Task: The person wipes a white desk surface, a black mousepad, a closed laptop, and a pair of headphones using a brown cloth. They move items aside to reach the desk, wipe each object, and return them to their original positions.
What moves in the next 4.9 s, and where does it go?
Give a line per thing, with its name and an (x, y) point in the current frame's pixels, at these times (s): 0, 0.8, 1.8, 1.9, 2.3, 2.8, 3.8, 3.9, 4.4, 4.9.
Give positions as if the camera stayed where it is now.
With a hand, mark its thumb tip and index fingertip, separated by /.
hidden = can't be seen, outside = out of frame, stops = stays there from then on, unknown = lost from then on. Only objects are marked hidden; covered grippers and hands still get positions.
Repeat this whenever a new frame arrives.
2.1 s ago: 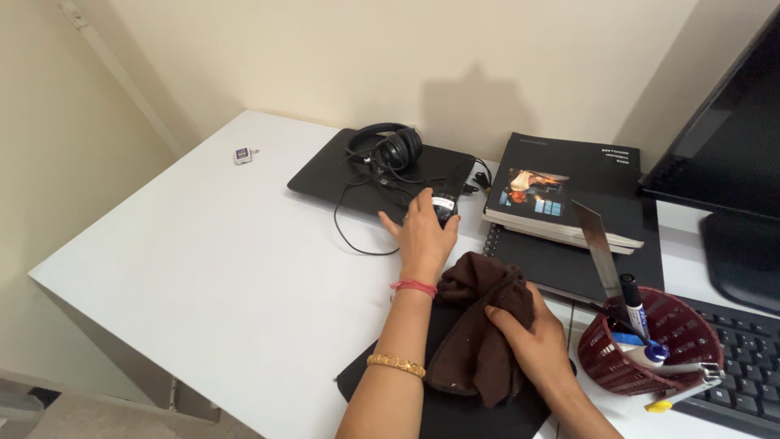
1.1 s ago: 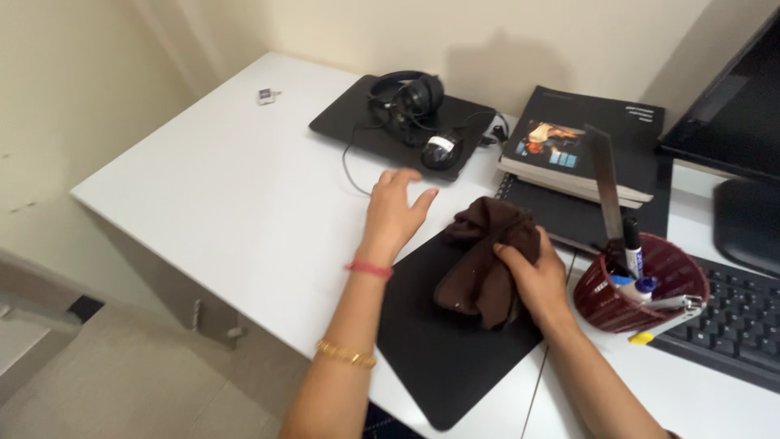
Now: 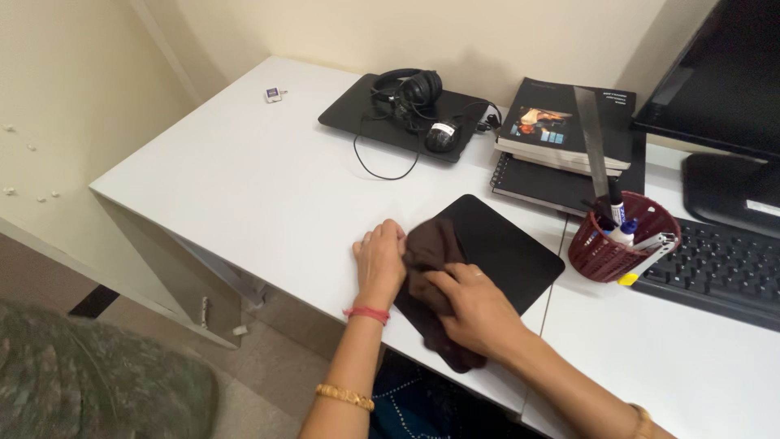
brown cloth: (439, 283) (469, 270) (367, 230) (450, 238) (343, 249) (449, 251) (480, 207) (433, 205) (458, 259) (329, 267)
black mousepad: (478, 268) (478, 268) (478, 268) (478, 268) (478, 268) (478, 268) (478, 268) (478, 268) (478, 268) (445, 257)
left hand: (405, 245)/(400, 239) (487, 283)/(451, 215) (363, 228)/(348, 183) (434, 256)/(434, 209) (349, 253)/(330, 213) (431, 270)/(440, 237) (469, 223)/(472, 190) (426, 216)/(424, 190) (439, 280)/(443, 238) (332, 274)/(306, 244)
right hand: (445, 312)/(429, 276) (483, 225)/(457, 230) (495, 248)/(501, 231) (497, 247)/(502, 229) (504, 244)/(505, 229) (520, 239)/(518, 224) (503, 245)/(507, 230) (499, 247)/(504, 232) (504, 246)/(506, 231) (506, 252)/(525, 233)

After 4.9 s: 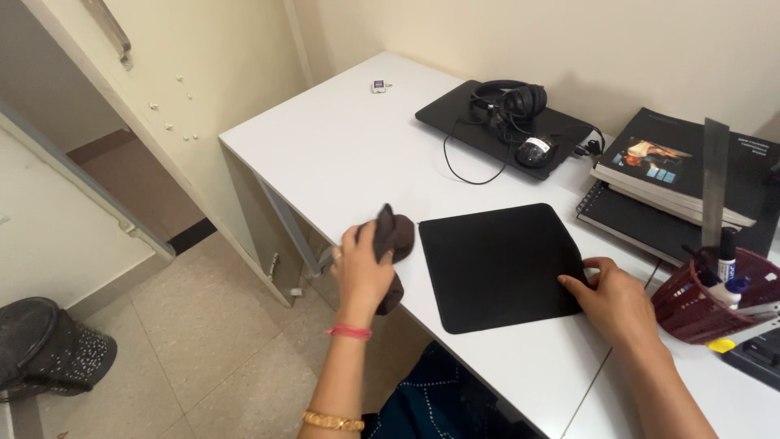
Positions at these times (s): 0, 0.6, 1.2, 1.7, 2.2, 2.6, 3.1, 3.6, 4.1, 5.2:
brown cloth: (390, 250) (487, 222) (418, 247) (373, 209) (351, 160) (349, 157) (413, 186) (417, 201) stops
black mousepad: (502, 267) (536, 274) (528, 269) (511, 240) (391, 110) (380, 93) (375, 91) (387, 105) (403, 80) (413, 98)
left hand: (391, 257)/(374, 224) (478, 231)/(481, 203) (398, 269)/(411, 231) (372, 222)/(363, 188) (353, 166)/(337, 141) (349, 164)/(336, 138) (410, 187)/(399, 148) (410, 132)/(406, 118) (421, 86)/(423, 76) (389, 95)/(365, 98)
right hand: (567, 280)/(592, 267) (610, 278)/(629, 265) (602, 276)/(617, 262) (582, 212)/(584, 197) (433, 71)/(428, 60) (429, 57)/(444, 41) (406, 163)/(418, 145) (416, 173)/(424, 153) stops

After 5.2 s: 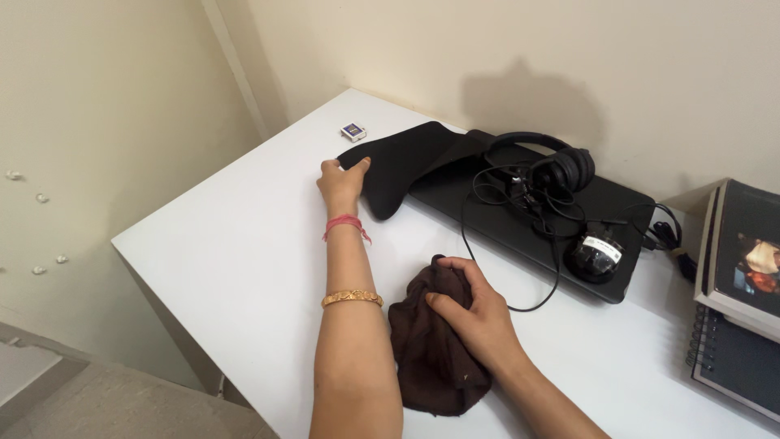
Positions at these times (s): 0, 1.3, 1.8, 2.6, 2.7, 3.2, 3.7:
brown cloth: (436, 341) (440, 333) (441, 335) outside outside outside outside
black mousepad: (402, 162) (390, 147) (373, 121) (585, 392) outside (531, 429) (527, 431)
left hand: (367, 160)/(334, 162) (382, 169)/(355, 146) (381, 123)/(356, 91) (491, 313)/(534, 258) (494, 358)/(523, 315) (453, 356)/(463, 325) (455, 362)/(465, 328)
right hand: (432, 298)/(438, 266) (434, 293)/(441, 261) (436, 296)/(443, 262) outside/(717, 430) outside outside/(674, 406) (617, 437)/(627, 394)

